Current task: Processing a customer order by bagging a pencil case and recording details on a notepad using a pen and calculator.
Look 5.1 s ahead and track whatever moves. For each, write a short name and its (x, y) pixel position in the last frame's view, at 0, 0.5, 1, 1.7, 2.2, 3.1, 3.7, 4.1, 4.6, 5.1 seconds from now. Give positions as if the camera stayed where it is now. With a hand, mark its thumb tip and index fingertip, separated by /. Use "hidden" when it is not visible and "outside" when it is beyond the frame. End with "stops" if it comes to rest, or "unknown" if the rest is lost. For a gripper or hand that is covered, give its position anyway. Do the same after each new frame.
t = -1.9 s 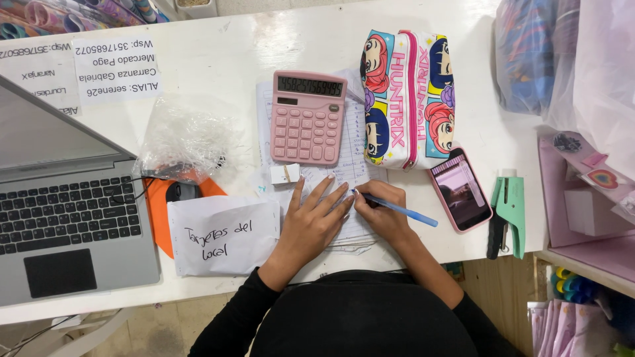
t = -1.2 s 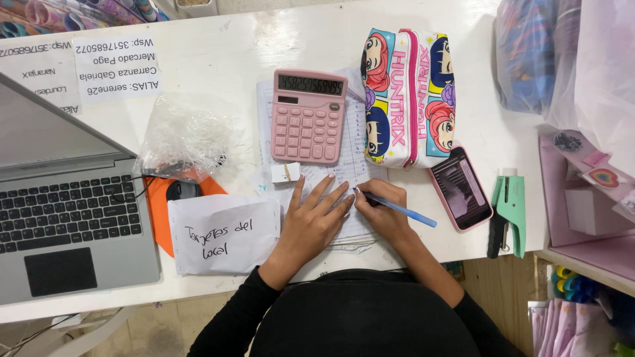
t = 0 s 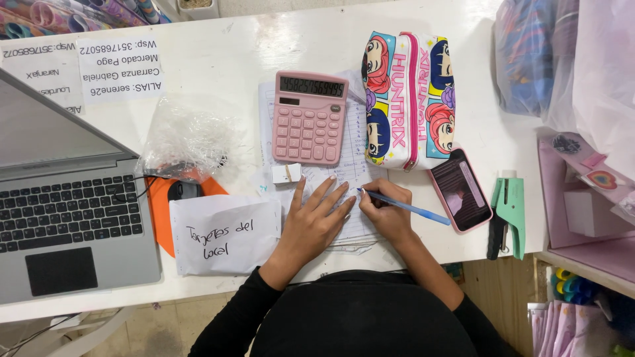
blue ballpoint pen: (403, 205) (403, 207) (403, 207) (397, 209) (397, 209) (396, 213) (395, 210) (395, 211) (379, 234) (360, 225)
rubber-banded stack of small white tags: (287, 174) (287, 174) (287, 174) (287, 174) (287, 174) (287, 174) (287, 174) (287, 174) (285, 174) (303, 184)
left hand: (347, 213)/(355, 198) (348, 214)/(355, 199) (348, 214)/(354, 199) (347, 213)/(354, 198) (345, 213)/(354, 197) (347, 213)/(354, 198) (347, 213)/(354, 198) (346, 212)/(354, 198) (311, 197)/(313, 177) (304, 197)/(299, 178)
right hand: (361, 190)/(361, 189) (361, 190)/(361, 188) (363, 189)/(363, 186) (355, 194)/(354, 192) (355, 192)/(355, 193) (353, 194)/(353, 194) (353, 192)/(354, 194) (354, 193)/(353, 194) (351, 196)/(344, 190) (336, 197)/(332, 189)

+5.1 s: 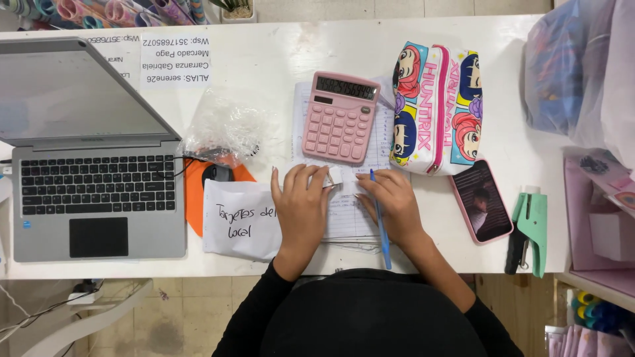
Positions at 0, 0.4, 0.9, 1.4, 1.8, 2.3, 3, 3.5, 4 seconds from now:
blue ballpoint pen: (381, 220) (385, 215) (395, 219) (395, 220) (378, 214) (401, 231) (401, 218) (427, 207) (417, 208)
small white paper tag: hidden (358, 181) (371, 185) (373, 180) (369, 184) (376, 191) (360, 175) stops
left hand: (329, 188)/(327, 170) (349, 193)/(347, 173) (358, 192)/(347, 179) (367, 192)/(354, 177) (370, 193)/(359, 178) (380, 202)/(369, 189) (370, 217)/(374, 201) (373, 220)/(376, 201) (371, 215)/(375, 199)
right hand: (360, 192)/(357, 183) (364, 192)/(374, 190) (378, 195)/(392, 197) (382, 190)/(400, 201) (360, 188)/(382, 189) (388, 204)/(398, 209) (391, 182)/(396, 185) (386, 189)/(386, 190) (374, 193)/(374, 193)

